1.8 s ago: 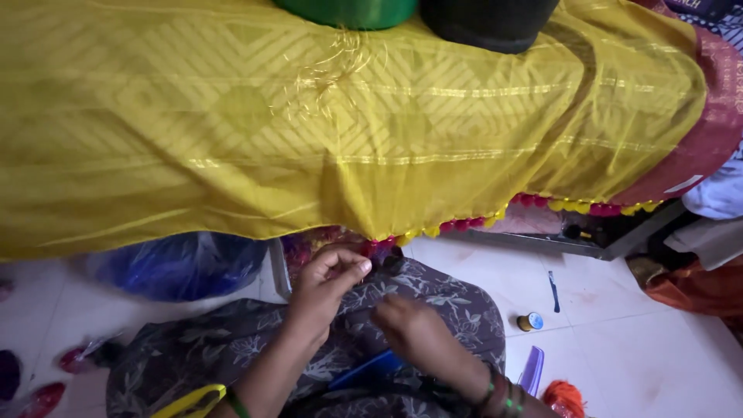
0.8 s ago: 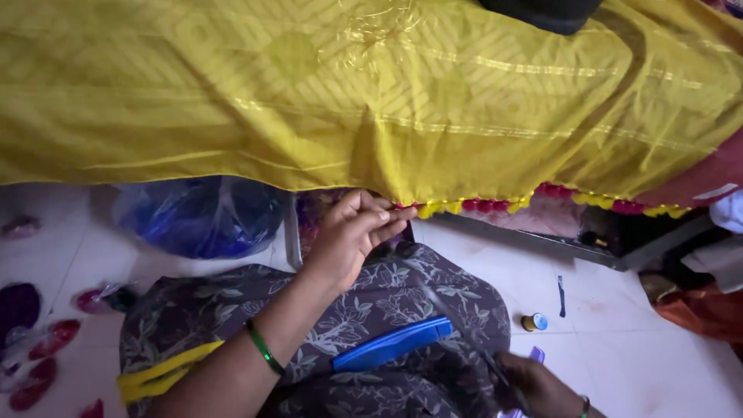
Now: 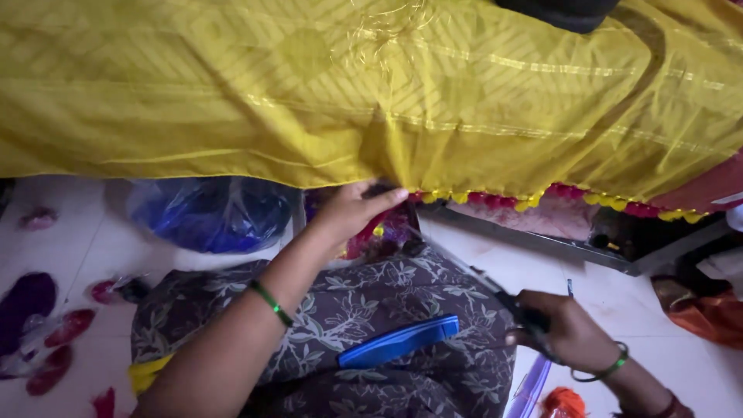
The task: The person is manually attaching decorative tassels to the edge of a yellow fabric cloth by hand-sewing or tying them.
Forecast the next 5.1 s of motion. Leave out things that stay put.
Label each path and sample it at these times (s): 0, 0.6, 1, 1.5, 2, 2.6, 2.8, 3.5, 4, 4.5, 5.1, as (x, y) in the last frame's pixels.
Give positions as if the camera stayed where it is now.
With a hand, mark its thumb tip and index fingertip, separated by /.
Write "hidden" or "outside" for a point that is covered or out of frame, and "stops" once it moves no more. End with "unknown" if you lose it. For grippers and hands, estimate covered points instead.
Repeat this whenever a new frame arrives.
black-handled scissors: (493, 290) (482, 242) (471, 231) (457, 344) hidden hidden hidden (432, 352) stops
pink thread bundle: (402, 217) (399, 220) (396, 225) (382, 237) (424, 283) (462, 220) (471, 225) (509, 249) (444, 280) (388, 272) (429, 270)
left hand: (401, 193)/(402, 185) (398, 213)/(404, 212) (397, 213)/(403, 218) (382, 227)/(389, 229) (437, 231)/(450, 241) (410, 243)/(402, 242) (417, 261)/(425, 232) (410, 215)/(409, 189) (417, 197)/(424, 206) (380, 190)/(384, 180) (394, 196)/(396, 188)
right hand: (502, 344)/(517, 323) (493, 296)/(510, 265) (480, 280)/(500, 252) (483, 384)/(478, 353) (422, 324)/(414, 307) (460, 236)/(464, 230) (414, 251)/(422, 241) (539, 227)/(542, 227) (467, 249)/(471, 247) (405, 261)/(407, 260) (450, 244)/(447, 242)

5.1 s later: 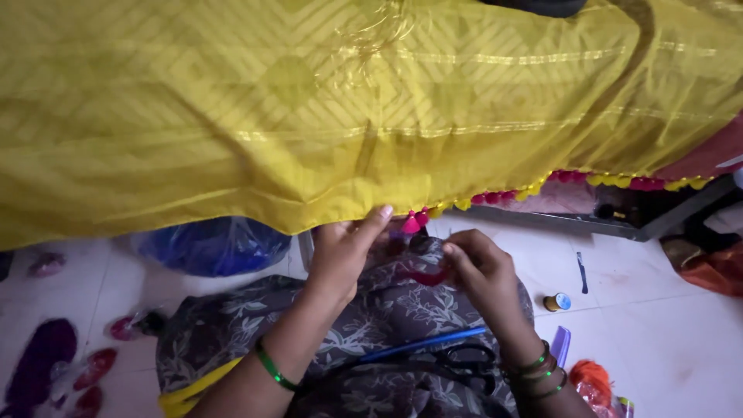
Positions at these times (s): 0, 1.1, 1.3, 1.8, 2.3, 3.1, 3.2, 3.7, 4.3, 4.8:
pink thread bundle: (430, 276) (389, 272) (382, 271) hidden hidden hidden hidden hidden (380, 254) (388, 249)
yellow cloth with tassels: (381, 104) (372, 105) (372, 103) (370, 104) (372, 105) (365, 105) (365, 106) stops
left hand: (383, 208)/(385, 198) (394, 238)/(395, 226) (395, 238)/(397, 231) (396, 238)/(397, 227) (395, 240)/(398, 232) (391, 238)/(395, 233) (392, 239)/(395, 234) (395, 232)/(406, 245) (383, 222)/(396, 224) (389, 224)/(405, 231)
right hand: (448, 248)/(444, 245) (417, 239)/(410, 241) (416, 239)/(410, 240) (422, 242)/(414, 241) (419, 241)/(412, 239) (420, 241)/(409, 247) (419, 241)/(409, 247) (402, 241)/(397, 247) (409, 230)/(413, 224) (433, 212)/(442, 213)

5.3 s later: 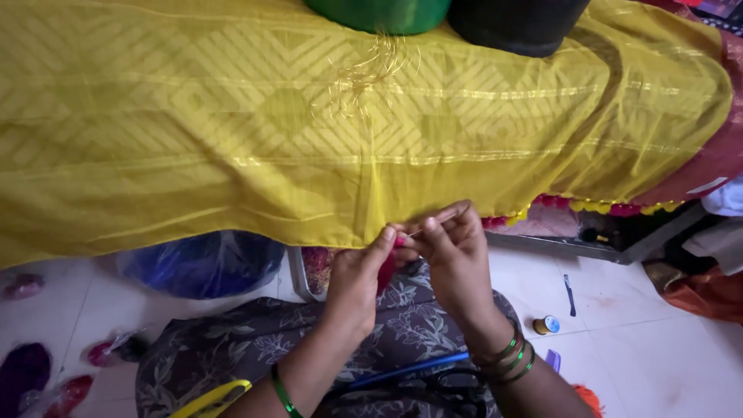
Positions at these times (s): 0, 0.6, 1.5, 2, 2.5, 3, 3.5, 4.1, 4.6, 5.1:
blue comb: (410, 368) (410, 368) (410, 368) (410, 368) (410, 368) (410, 368) (410, 368) (427, 349) (467, 286) (463, 283)
pink thread bundle: (388, 265) (449, 196) (474, 261) (461, 266) (386, 288) (388, 268) (378, 265) stops
sewing needle: (420, 231) (533, 161) (598, 265) (580, 267) hidden hidden hidden hidden hidden hidden
yellow cloth with tassels: (371, 132) (375, 128) (382, 130) (359, 134) (376, 135) (377, 137) (368, 131) (371, 116) (377, 116) (377, 118)
left hand: (387, 234)/(401, 232) (379, 225)/(386, 214) (391, 260)/(390, 252) (390, 251)/(389, 234) (394, 259)/(402, 257) (382, 260)/(381, 252) (386, 243)/(389, 229) (385, 228)/(386, 232) stops
right hand: (432, 218)/(438, 218) (576, 143)/(585, 150) (647, 250)/(633, 254) (623, 248)/(609, 249) (395, 347)/(385, 334) (393, 239)/(385, 253) (409, 293)/(405, 280) (431, 353)/(412, 340) (434, 292)/(413, 274) (428, 280)/(410, 272)

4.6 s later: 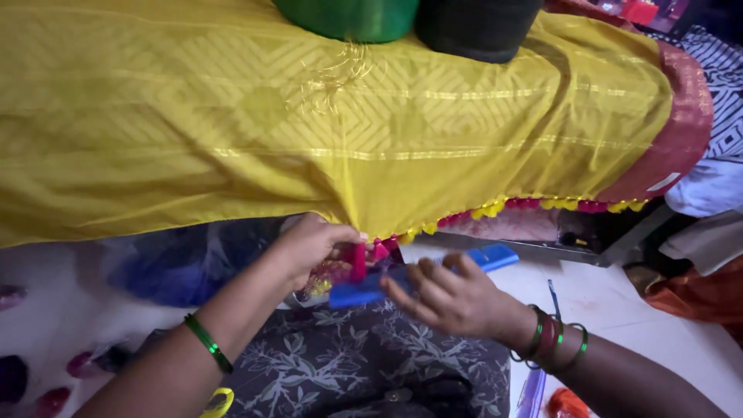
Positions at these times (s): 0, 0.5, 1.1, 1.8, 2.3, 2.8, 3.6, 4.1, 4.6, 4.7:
blue comb: (423, 275) (418, 273) (419, 251) (415, 259) (409, 252) (360, 377) (380, 372) stops
pink thread bundle: (358, 261) (356, 262) (354, 248) (362, 251) (352, 278) (353, 267) hidden hidden (373, 261) (370, 257)
yellow cloth with tassels: (348, 125) (348, 127) (346, 127) (351, 131) (341, 128) (338, 127) (355, 151) (352, 156) (352, 151) (349, 147)
left hand: (359, 233)/(364, 238) (360, 233)/(363, 237) (360, 231)/(364, 233) (362, 232)/(364, 237) (359, 230)/(364, 232) (360, 234)/(371, 241) (375, 258)/(375, 253) (367, 277)/(368, 270) (370, 260)/(375, 258) (368, 263)/(371, 260)
right hand: (405, 290)/(382, 273) (398, 279)/(378, 269) (395, 273)/(377, 258) (400, 270)/(378, 252) (402, 263)/(376, 247) (391, 359)/(369, 341) (378, 270)/(372, 263) (371, 256)/(362, 259) (368, 277)/(372, 259) (370, 269)/(369, 252)

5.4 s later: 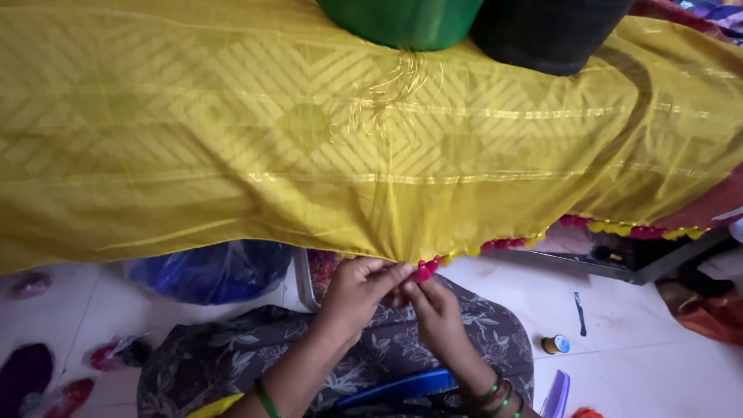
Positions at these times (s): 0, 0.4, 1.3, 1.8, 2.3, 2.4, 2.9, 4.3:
pink thread bundle: (397, 293) (396, 285) (403, 282) (407, 281) (405, 293) (408, 297) (408, 270) (381, 303)
left hand: (405, 270)/(411, 272) (406, 264)/(408, 262) (408, 268)/(412, 274) (402, 261)/(412, 265) (407, 262)/(416, 266) (409, 260)/(418, 264) (402, 253)/(412, 256) (401, 277)/(405, 278)
right hand: (409, 286)/(399, 289) (474, 200)/(481, 199) (445, 279)/(440, 280) (522, 285)/(517, 286) (455, 281)/(453, 278) (423, 292)/(424, 288) (429, 306)/(445, 297) (412, 268)/(401, 247)

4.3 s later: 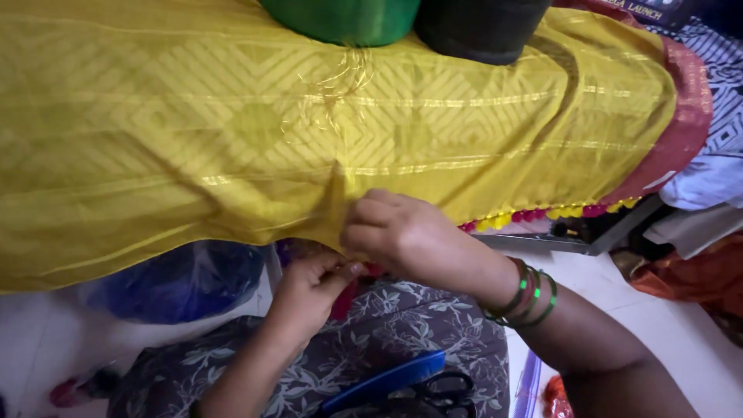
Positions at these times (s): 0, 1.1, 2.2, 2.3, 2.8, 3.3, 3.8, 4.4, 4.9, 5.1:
pink thread bundle: (344, 300) (350, 292) (345, 294) (344, 294) (350, 285) (356, 274) (362, 264) (356, 276) (357, 278) (365, 267)
left hand: (361, 270)/(365, 271) (354, 273)/(355, 271) (353, 268)/(350, 265) (355, 271)/(355, 269) (349, 270)/(344, 261) (347, 260)/(339, 253) (360, 267)/(355, 258) (342, 245)/(346, 258) (349, 263)/(342, 260) (365, 274)/(358, 272)
right hand: (366, 259)/(352, 240) (374, 274)/(373, 263) (366, 264)/(363, 253) (369, 275)/(367, 263) (385, 289)/(366, 279) (353, 246)/(335, 231) (373, 256)/(369, 259) (370, 254)/(370, 260) (367, 260)/(366, 264) (370, 261)/(370, 263)

